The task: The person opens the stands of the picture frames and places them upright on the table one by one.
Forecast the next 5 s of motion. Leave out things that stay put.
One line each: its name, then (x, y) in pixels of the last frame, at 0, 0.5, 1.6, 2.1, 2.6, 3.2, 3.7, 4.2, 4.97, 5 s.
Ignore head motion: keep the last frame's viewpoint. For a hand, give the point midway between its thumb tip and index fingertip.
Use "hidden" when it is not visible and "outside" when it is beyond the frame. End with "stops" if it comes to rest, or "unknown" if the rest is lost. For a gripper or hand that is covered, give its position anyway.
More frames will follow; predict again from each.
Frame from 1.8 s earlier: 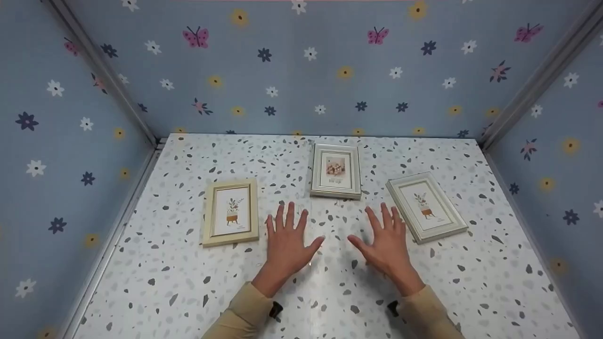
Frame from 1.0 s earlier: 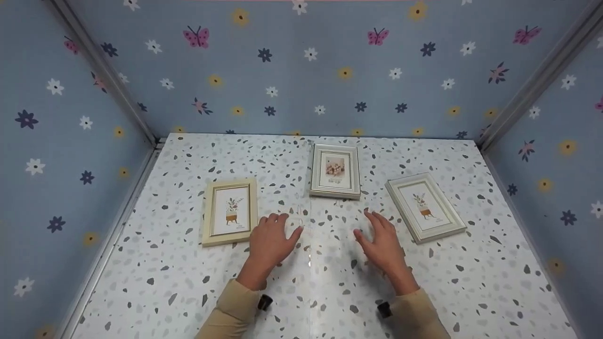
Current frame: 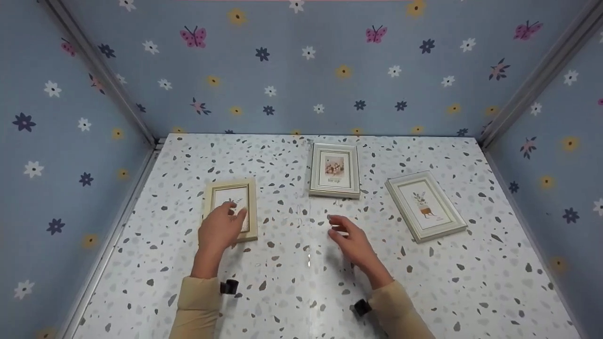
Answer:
left hand: (235, 203) (216, 200) (198, 204) (203, 208) (202, 210) (203, 209) (203, 207) (205, 203) (209, 198) (209, 198)
right hand: (322, 219) (307, 216) (303, 218) (300, 220) (299, 224) (300, 223) (300, 220) stops

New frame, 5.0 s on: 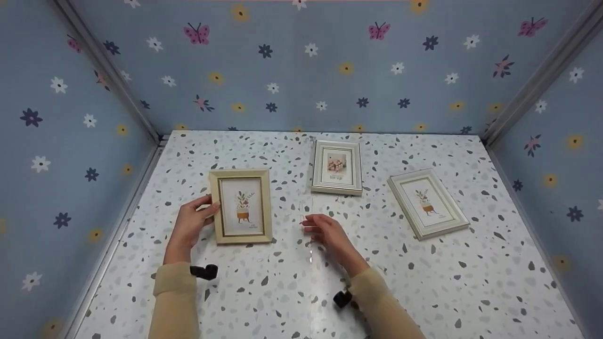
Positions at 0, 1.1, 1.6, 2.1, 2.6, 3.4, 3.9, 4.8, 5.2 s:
beige picture frame with plant print: (242, 206) (247, 205) (250, 207) (255, 217) (261, 225) (267, 230) stops
left hand: (212, 194) (220, 189) (227, 190) (237, 194) (247, 199) (254, 202) stops
right hand: (303, 213) (305, 208) (302, 205) (293, 212) (281, 218) (271, 222) (268, 226) (277, 222) (282, 219)

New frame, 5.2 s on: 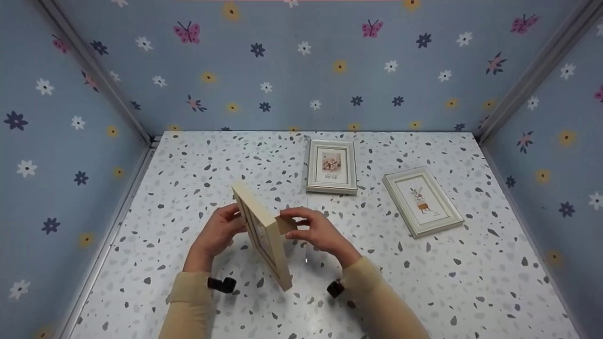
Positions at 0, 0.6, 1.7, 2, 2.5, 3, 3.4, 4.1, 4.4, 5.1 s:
beige picture frame with plant print: (261, 234) (267, 237) (265, 231) (268, 228) (267, 220) (264, 213) (260, 202) (257, 198) (256, 202) (251, 210)
left hand: (247, 207) (249, 209) (245, 206) (242, 208) (239, 206) (233, 201) (229, 192) (226, 187) (225, 190) (222, 201)
right hand: (277, 220) (278, 222) (285, 221) (294, 217) (295, 213) (290, 204) (284, 194) (279, 189) (278, 193) (273, 199)

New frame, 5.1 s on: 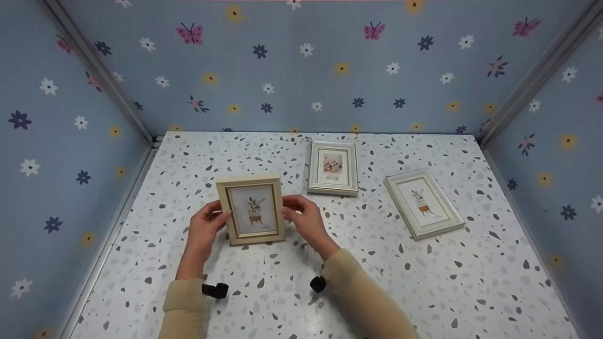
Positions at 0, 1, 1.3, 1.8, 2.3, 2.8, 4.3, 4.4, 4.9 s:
left hand: (223, 201) (217, 199) (235, 203) (265, 204) (300, 198) (307, 185) (306, 175) stops
right hand: (275, 200) (292, 197) (297, 202) (313, 197) (330, 194) (340, 190) (355, 177) stops

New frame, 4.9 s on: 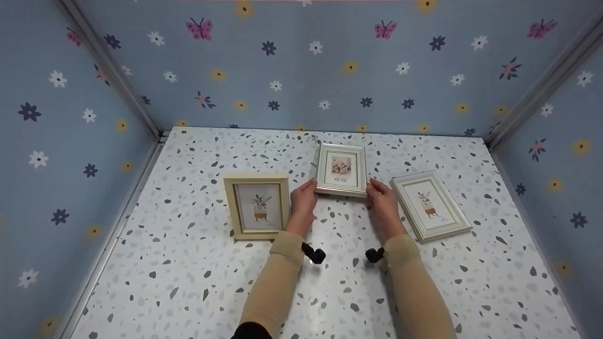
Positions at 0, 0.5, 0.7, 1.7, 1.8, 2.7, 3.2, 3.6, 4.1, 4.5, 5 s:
silver picture frame with pink flower print: (341, 169) (343, 171) (344, 172) (356, 168) (359, 169) (357, 183) (356, 189) (354, 193) (345, 198) (338, 202) (342, 206)
left hand: (309, 175) (311, 179) (312, 179) (322, 185) (323, 185) (322, 180) (321, 180) (323, 181) (325, 183) (326, 187) (329, 190)
right hand: (361, 178) (363, 181) (364, 182) (375, 191) (377, 194) (375, 208) (374, 210) (374, 219) (371, 211) (355, 213) (352, 216)

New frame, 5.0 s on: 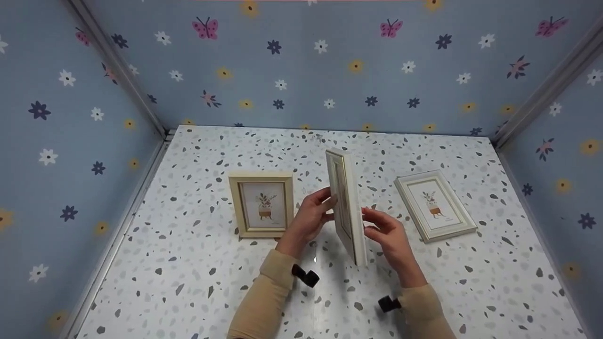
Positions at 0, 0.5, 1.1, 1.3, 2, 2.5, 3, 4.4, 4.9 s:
silver picture frame with pink flower print: (347, 205) (349, 208) (352, 210) (354, 212) (360, 214) (356, 212) (356, 209) (355, 202) (354, 201)
left hand: (333, 188) (332, 190) (330, 193) (329, 193) (330, 195) (325, 194) (323, 192) stops
right hand: (356, 215) (363, 217) (379, 211) (381, 210) (385, 209) (387, 202) (376, 200) stops

